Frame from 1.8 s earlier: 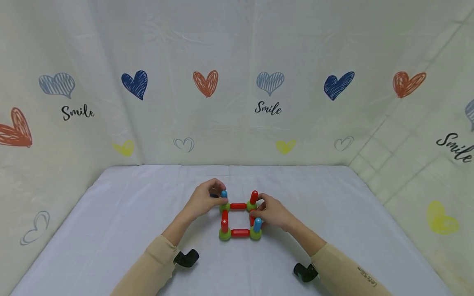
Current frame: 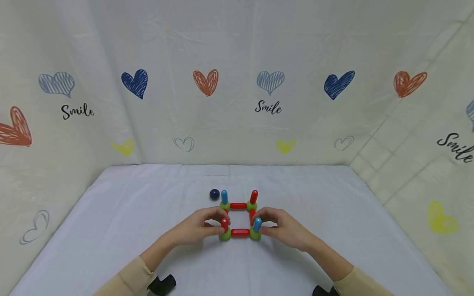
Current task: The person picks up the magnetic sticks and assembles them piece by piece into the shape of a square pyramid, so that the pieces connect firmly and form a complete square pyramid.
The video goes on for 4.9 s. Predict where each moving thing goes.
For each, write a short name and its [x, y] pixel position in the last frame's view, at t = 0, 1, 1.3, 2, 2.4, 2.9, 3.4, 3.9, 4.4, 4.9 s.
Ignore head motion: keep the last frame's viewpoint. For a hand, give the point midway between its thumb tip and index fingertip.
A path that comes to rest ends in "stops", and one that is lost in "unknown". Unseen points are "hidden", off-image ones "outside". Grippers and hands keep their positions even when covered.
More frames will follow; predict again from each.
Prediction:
left hand: [233, 226] [236, 223] [238, 221] [242, 221] [242, 221] [230, 208] [229, 196] [232, 196] [233, 197] [236, 198]
right hand: [262, 226] [258, 221] [256, 221] [253, 221] [253, 221] [262, 212] [264, 199] [260, 197] [259, 198] [257, 200]

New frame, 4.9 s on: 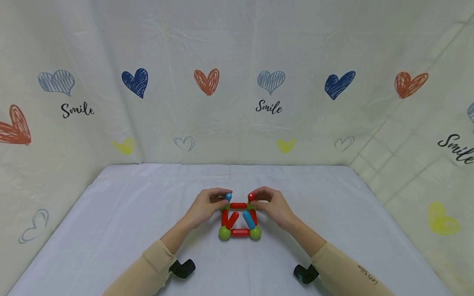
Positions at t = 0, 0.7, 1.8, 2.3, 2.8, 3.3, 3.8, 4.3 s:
left hand: [236, 198] [238, 201] [241, 206] [241, 206] [237, 203] [225, 195] stops
right hand: [257, 200] [255, 203] [253, 207] [252, 207] [257, 206] [263, 205] [263, 208] [261, 208]

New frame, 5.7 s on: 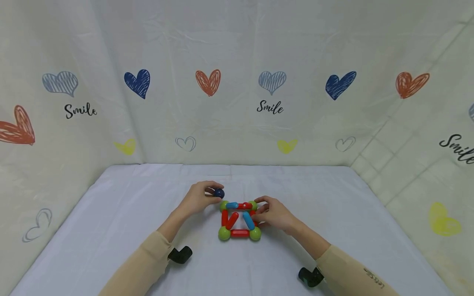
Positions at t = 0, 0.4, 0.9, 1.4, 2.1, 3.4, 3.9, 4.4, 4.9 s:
dark blue magnetic ball: [219, 194] [226, 196] [232, 199] [238, 201] [241, 205] stops
left hand: [228, 195] [235, 197] [242, 200] [248, 203] [251, 206] [250, 210] stops

